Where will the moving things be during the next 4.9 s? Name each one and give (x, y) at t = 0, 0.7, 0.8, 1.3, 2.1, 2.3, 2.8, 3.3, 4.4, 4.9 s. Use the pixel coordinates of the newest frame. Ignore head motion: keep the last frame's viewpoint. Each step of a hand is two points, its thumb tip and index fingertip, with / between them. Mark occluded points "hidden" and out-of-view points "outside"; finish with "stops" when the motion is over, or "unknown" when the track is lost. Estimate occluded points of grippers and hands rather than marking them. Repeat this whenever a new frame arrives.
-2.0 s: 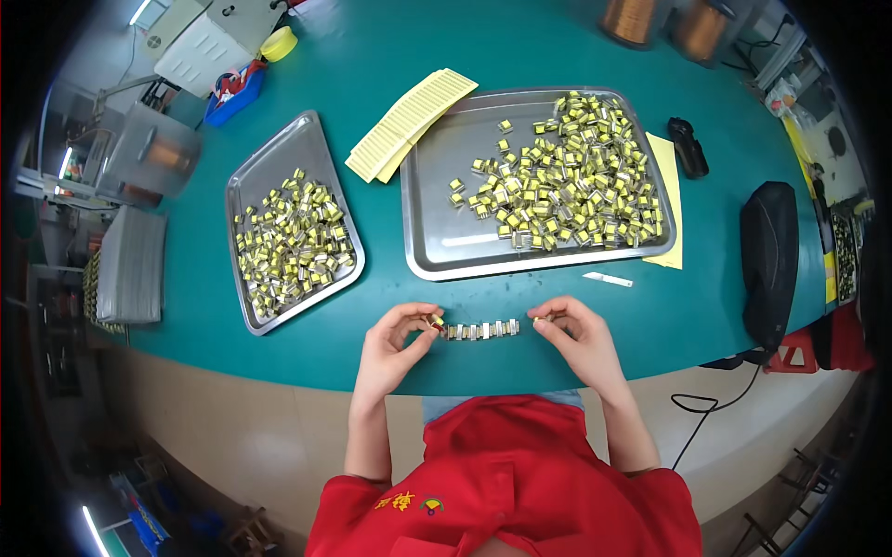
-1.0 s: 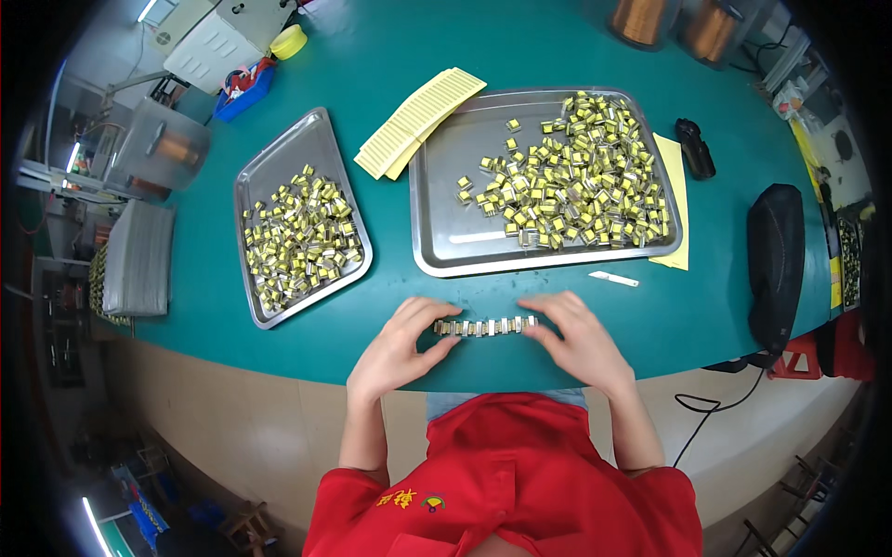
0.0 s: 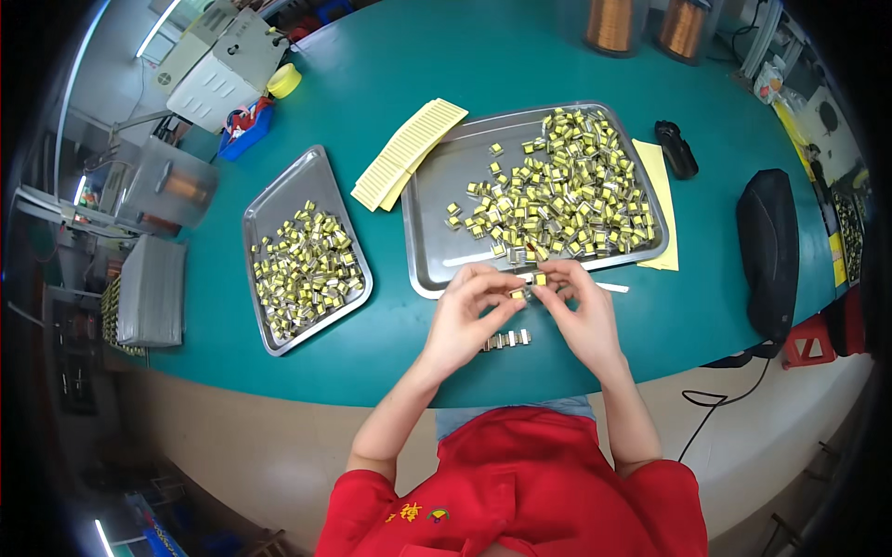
small yellow-taped transformer: (517, 295) (529, 330) (536, 336) stops
small yellow-taped transformer: (539, 280) (556, 332) stops
small yellow-taped transformer: hidden hidden hidden hidden hidden hidden (499, 278) (554, 320) (560, 332) (560, 332)
small yellow-taped transformer: hidden hidden hidden hidden hidden hidden (539, 268) (584, 317) (564, 331) (573, 330)
left hand: (515, 307)/(518, 281) (524, 340)/(534, 315) (531, 350)/(541, 322) (529, 350)/(539, 322) (499, 260)/(494, 237) (498, 258)/(494, 237) (499, 290)/(504, 262) (548, 337)/(554, 310) (544, 320)/(546, 294) (506, 246)/(504, 229)
right hand: (537, 292)/(541, 267) (553, 343)/(559, 321) (552, 346)/(558, 325) (544, 352)/(553, 329) (510, 265)/(520, 250) (512, 266)/(521, 252) (545, 273)/(543, 256) (585, 326)/(582, 299) (573, 331)/(573, 305) (538, 235)/(539, 220)

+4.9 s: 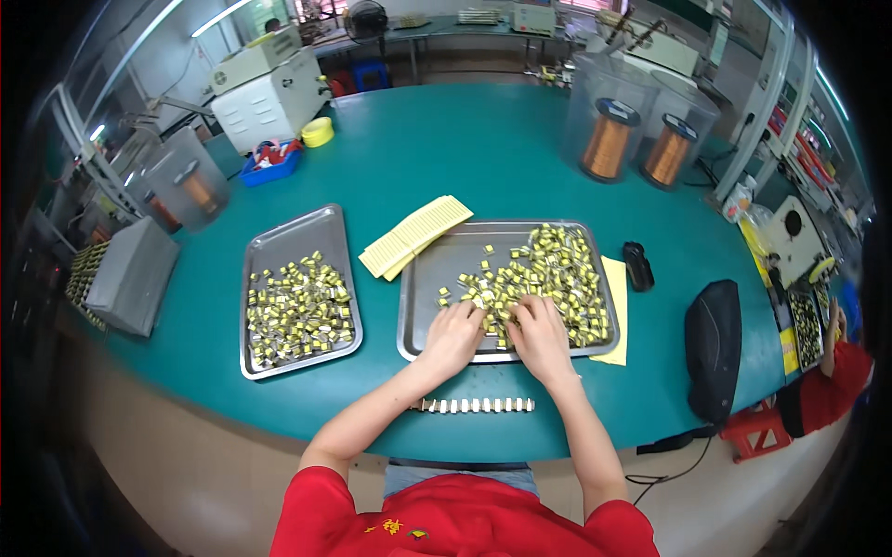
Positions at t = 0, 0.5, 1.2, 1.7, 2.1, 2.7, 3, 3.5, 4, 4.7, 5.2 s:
small yellow-taped transformer: hidden (481, 332) (468, 312) (481, 345) (501, 374) (540, 385) (545, 393) (540, 403) stops
small yellow-taped transformer: hidden (533, 340) (561, 349) (537, 369) (531, 386) (552, 391) (558, 402) (551, 405) (549, 405) (542, 403) (549, 401)
left hand: (481, 330)/(482, 315) (481, 344)/(485, 325) (479, 315)/(479, 301) (481, 332)/(494, 332) (497, 364)/(510, 367) (530, 402)/(533, 376) (535, 408)/(541, 389) (533, 416)/(543, 395) (523, 418)/(531, 396) (517, 414)/(523, 397) (509, 404)/(513, 379)
right hand: (510, 324)/(513, 311) (522, 345)/(531, 334) (561, 336)/(563, 331) (541, 366)/(540, 359) (536, 385)/(527, 375) (556, 395)/(549, 379) (559, 411)/(558, 390) (550, 417)/(549, 391) (541, 418)/(542, 396) (528, 412)/(532, 397) (538, 379)/(547, 366)

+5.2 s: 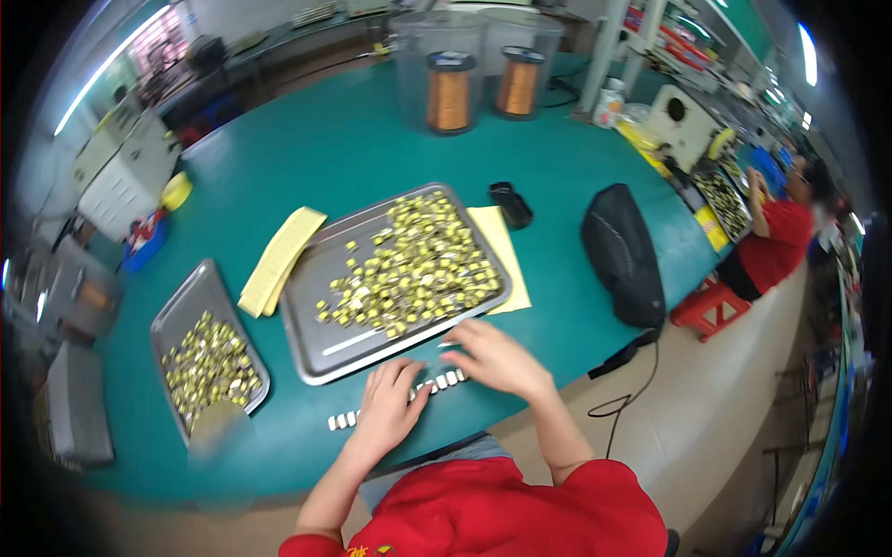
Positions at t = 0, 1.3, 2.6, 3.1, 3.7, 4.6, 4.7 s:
small yellow-taped transformer: hidden (421, 319) (475, 369) stops
left hand: (428, 390)/(420, 366) (337, 338)/(334, 325) (301, 333)/(294, 321) (304, 252)/(292, 253) (309, 251)/(284, 232) (324, 264)/(300, 233) (321, 260)/(295, 229)
right hand: (445, 357)/(451, 340) (429, 322)/(416, 308) (484, 374)/(483, 354) (501, 351)/(502, 337) stops

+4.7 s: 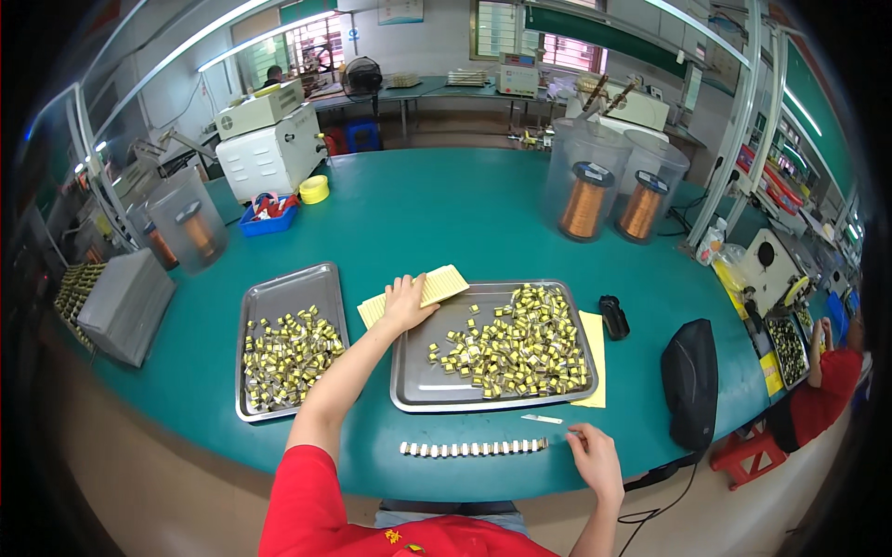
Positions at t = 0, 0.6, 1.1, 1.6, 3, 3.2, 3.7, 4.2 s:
yellow label sheet: (413, 294) (386, 283) (385, 282) (383, 285) (378, 281) (375, 281) (381, 281) (386, 274)
stack of yellow label sheets: (414, 298) (387, 289) stops
left hand: (436, 308)/(423, 272) (415, 282)/(390, 266) (410, 270)/(393, 253) (411, 272)/(407, 263) (378, 257)/(374, 260) (377, 260)/(374, 260) (376, 281)/(377, 271) (386, 266)/(379, 266)
right hand: (569, 436)/(572, 430) (570, 434)/(574, 432) (569, 437)/(572, 435) (572, 438)/(576, 435) (581, 445)/(582, 444) stops

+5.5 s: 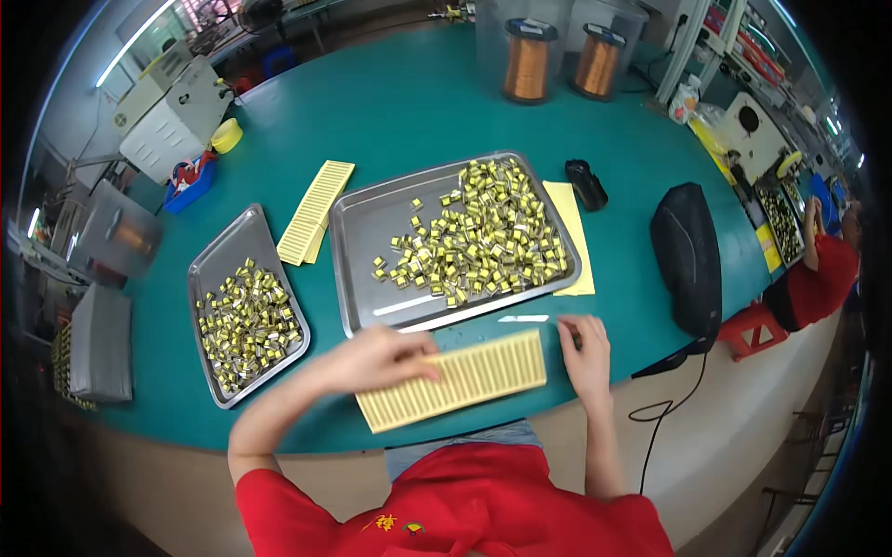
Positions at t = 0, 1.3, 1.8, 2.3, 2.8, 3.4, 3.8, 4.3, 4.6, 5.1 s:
yellow label sheet: (452, 380) (440, 414) stops
small silver blade: (524, 319) (536, 405) (525, 428) (518, 428) (514, 437) (512, 435) (512, 432) (512, 428) (512, 422) (515, 436)
left hand: (437, 381)/(430, 363) (469, 448)/(489, 423) stops
right hand: (565, 325)/(566, 323) (540, 426)/(541, 416) (531, 447)/(530, 430) (527, 448)/(524, 428) (521, 454)/(519, 435) (517, 452)/(515, 434) (518, 451)/(516, 431) (517, 446)/(515, 427) (519, 439)/(516, 421) (524, 450)/(520, 434)

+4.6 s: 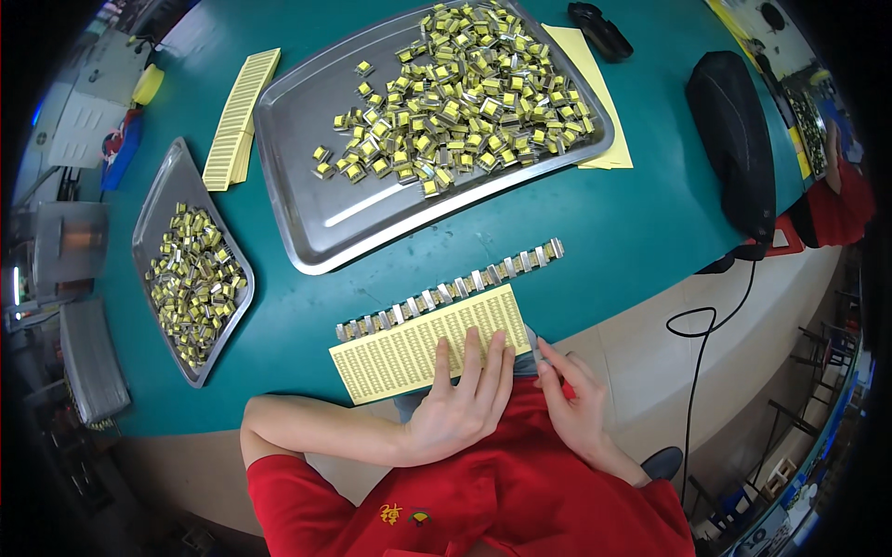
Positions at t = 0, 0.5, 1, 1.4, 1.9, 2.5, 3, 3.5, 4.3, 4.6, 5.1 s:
small silver blade: (534, 345) (539, 363) (538, 364) (538, 360) (537, 357) (534, 348) (531, 343) (529, 337) stops
right hand: (544, 366)/(538, 342) (551, 379)/(545, 359) (550, 380)/(545, 358) (550, 375)/(545, 354) (548, 372)/(543, 352) (540, 365)/(537, 342) (539, 359)/(535, 336) (538, 356)/(535, 333) stops

